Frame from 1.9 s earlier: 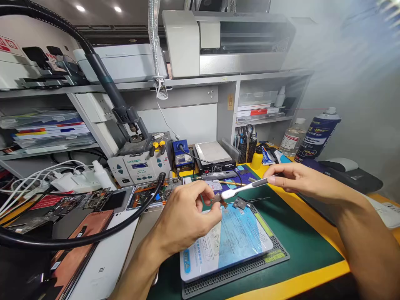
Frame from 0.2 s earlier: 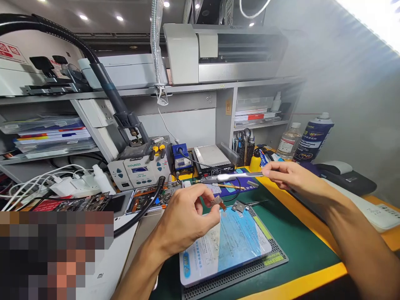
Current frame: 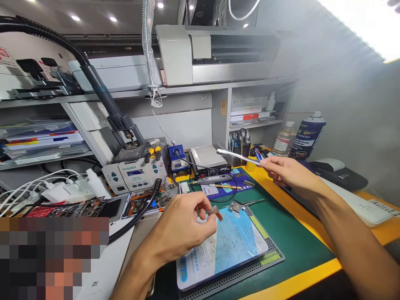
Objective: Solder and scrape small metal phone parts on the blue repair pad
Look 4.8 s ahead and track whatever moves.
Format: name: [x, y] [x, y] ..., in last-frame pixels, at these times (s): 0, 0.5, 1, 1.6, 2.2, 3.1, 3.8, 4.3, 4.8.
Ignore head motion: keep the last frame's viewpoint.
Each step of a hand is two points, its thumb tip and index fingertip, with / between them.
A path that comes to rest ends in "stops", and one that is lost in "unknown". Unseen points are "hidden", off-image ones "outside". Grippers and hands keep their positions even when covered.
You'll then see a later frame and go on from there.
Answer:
white cleaning brush: [241, 157] [227, 182] [225, 187] [217, 192] stops
small metal phone part with orange flex cable: [214, 212] [222, 235] stops
left hand: [211, 216]/[210, 218] [219, 235]/[212, 241] [219, 235]/[214, 239] [220, 231]/[214, 235] [205, 196]/[202, 200] [178, 182]/[172, 177] [184, 229]/[182, 234] [180, 264]/[165, 267] outside/[165, 299]
right hand: [259, 160]/[263, 171] [243, 181]/[248, 186] [244, 191]/[243, 188] [237, 190]/[236, 186] [241, 188]/[239, 183] [246, 200]/[242, 194] [239, 200]/[234, 192] [237, 206]/[231, 198] [233, 204]/[229, 196]

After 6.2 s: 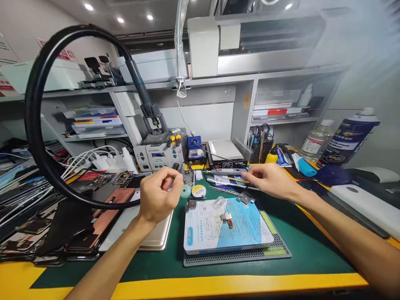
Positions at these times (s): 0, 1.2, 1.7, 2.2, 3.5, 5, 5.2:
left hand: [179, 177]/[178, 184] [173, 184]/[167, 193] [142, 203]/[134, 218] [142, 217]/[127, 209] [213, 174]/[213, 179] [208, 194]/[208, 201] [212, 193]/[212, 200]
right hand: [241, 175]/[254, 185] [241, 197]/[244, 203] [239, 193]/[247, 196] [242, 178]/[241, 176] [257, 175]/[256, 181] [262, 183]/[280, 204] [263, 182]/[281, 204]

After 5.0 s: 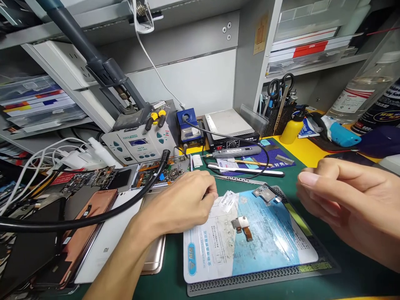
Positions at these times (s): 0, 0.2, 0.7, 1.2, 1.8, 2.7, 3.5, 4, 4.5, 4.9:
small metal phone part with orange flex cable: [242, 226] [242, 226] [242, 226] [242, 226] [242, 226] [242, 226] [242, 225] [248, 220] [264, 215] [266, 206]
left hand: [212, 194]/[212, 204] [218, 192]/[218, 201] [227, 195]/[229, 204] [222, 194]/[229, 202] [214, 195]/[230, 207] [226, 209]/[228, 217] [235, 227]/[235, 227] [242, 226]/[238, 227] [266, 213]/[257, 213] [278, 206]/[263, 200]
right hand: [301, 177]/[337, 211] [304, 175]/[340, 211] [300, 177]/[335, 211] [301, 177]/[335, 209] [302, 177]/[337, 209] [291, 186]/[324, 212] [288, 192]/[325, 218] [281, 203]/[313, 219] [270, 237]/[280, 240] [269, 227]/[288, 239]

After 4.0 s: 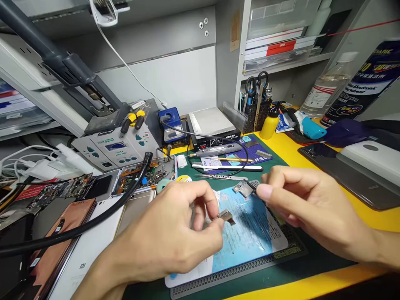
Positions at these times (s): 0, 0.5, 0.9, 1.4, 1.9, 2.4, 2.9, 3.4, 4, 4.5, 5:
small metal phone part with orange flex cable: [225, 217] [240, 211] [240, 202] [239, 201] [237, 204] [241, 206] [241, 207] [240, 206] [230, 222] [222, 237] [222, 225]
gold-handled scalpel: [227, 159] [227, 159] [227, 159] [227, 159] [227, 159] [227, 159] [227, 159] [227, 159] [227, 159] [227, 159] [259, 146]
left hand: [219, 223]/[215, 224] [239, 209]/[232, 209] [248, 202]/[237, 196] [248, 201]/[237, 197] [242, 209]/[244, 206] [244, 209]/[249, 206] [245, 199]/[240, 196] [237, 196]/[240, 198] [191, 166]/[195, 165] [228, 240]/[227, 236] [234, 231]/[223, 218]
right hand: [252, 198]/[280, 210] [242, 232]/[253, 232] [241, 223]/[259, 231] [240, 226]/[259, 235] [240, 212]/[249, 225] [247, 206]/[257, 226] [248, 205]/[252, 225] [247, 204]/[254, 225] [267, 209]/[296, 238] [251, 148]/[249, 143] [256, 142]/[252, 135]

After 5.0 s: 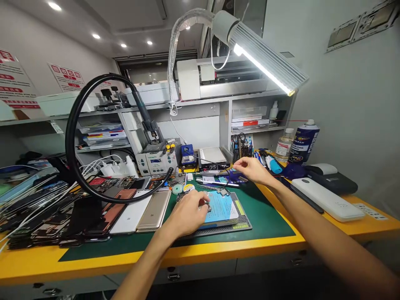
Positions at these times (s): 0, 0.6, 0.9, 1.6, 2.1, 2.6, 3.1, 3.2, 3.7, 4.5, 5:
gold-handled scalpel: [235, 170] [236, 165] [242, 160] [216, 183] [218, 184] [221, 186] [220, 185] [219, 184] [218, 184] [220, 184] [224, 186]
left hand: [211, 204]/[208, 201] [202, 207]/[204, 209] [202, 219]/[208, 216] [207, 214]/[205, 205] [207, 212]/[208, 206] [210, 209]/[209, 208] [209, 209]/[208, 208] [209, 209]/[208, 208] [207, 206]/[209, 207] [209, 209]/[208, 208] [209, 209]/[209, 209]
right hand: [233, 167]/[232, 164] [233, 165]/[233, 161] [232, 165]/[232, 163] [207, 186]/[215, 192] [207, 191]/[213, 196] [209, 194]/[216, 197] [208, 195]/[216, 196] [208, 194]/[216, 196] [209, 194]/[214, 197] [209, 193]/[214, 198] [212, 198]/[214, 200]

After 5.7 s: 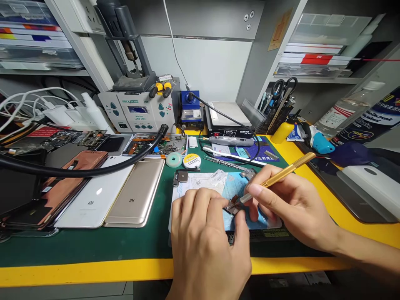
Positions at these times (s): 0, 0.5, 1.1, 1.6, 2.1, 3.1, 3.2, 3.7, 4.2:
right hand: [247, 191]/[255, 199] [247, 206]/[251, 200] [243, 209]/[250, 200] [241, 204]/[249, 200] [241, 204]/[250, 200] [242, 205]/[250, 201] [242, 201]/[250, 200] [243, 196]/[250, 201] [243, 197]/[250, 201]

